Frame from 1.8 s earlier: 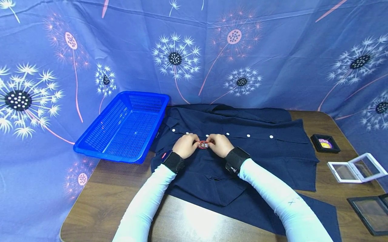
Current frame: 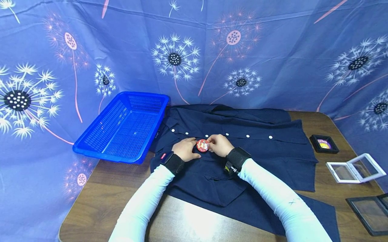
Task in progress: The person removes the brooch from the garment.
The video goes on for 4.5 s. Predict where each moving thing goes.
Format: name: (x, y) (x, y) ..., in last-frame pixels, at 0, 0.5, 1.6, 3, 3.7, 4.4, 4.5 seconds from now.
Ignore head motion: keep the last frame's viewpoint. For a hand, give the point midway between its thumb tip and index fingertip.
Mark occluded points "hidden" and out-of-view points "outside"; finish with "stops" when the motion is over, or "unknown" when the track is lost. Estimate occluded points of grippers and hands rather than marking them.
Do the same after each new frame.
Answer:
red round cartoon character brooch: (202, 146) (203, 147) (210, 136) (224, 128) (225, 126) (221, 128) (220, 128)
right hand: (211, 146) (212, 147) (219, 137) (234, 130) (235, 128) (231, 129) (230, 130)

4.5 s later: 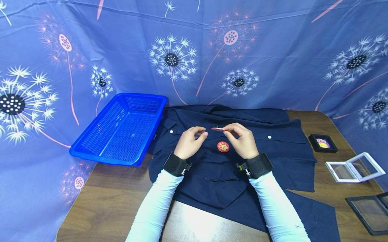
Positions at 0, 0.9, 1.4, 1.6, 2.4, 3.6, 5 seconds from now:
red round cartoon character brooch: (218, 129) (212, 136) (212, 136) (211, 137) (209, 135) (211, 139) (212, 139)
right hand: (228, 131) (221, 137) (221, 137) (221, 138) (223, 130) (219, 138) (218, 139)

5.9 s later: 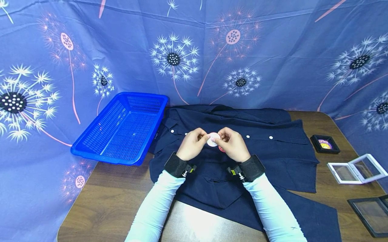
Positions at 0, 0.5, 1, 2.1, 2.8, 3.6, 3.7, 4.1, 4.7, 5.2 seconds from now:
right hand: (219, 139) (220, 140) (219, 139) (218, 139) (223, 132) (219, 139) stops

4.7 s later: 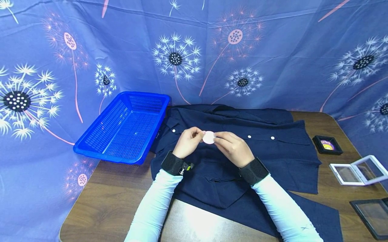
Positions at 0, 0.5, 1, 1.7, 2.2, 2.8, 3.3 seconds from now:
red round cartoon character brooch: (209, 138) (210, 137) (214, 137) (240, 133) (264, 134) (297, 139) (330, 148)
right hand: (218, 142) (220, 141) (226, 139) (252, 135) (278, 136) (311, 143) (349, 152)

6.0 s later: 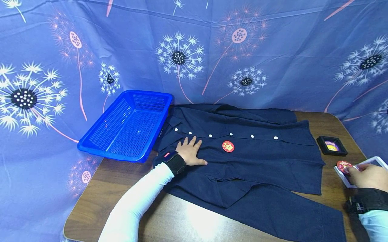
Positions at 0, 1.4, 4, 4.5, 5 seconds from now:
white hinged display case: (363, 168) (363, 168) hidden hidden (349, 173)

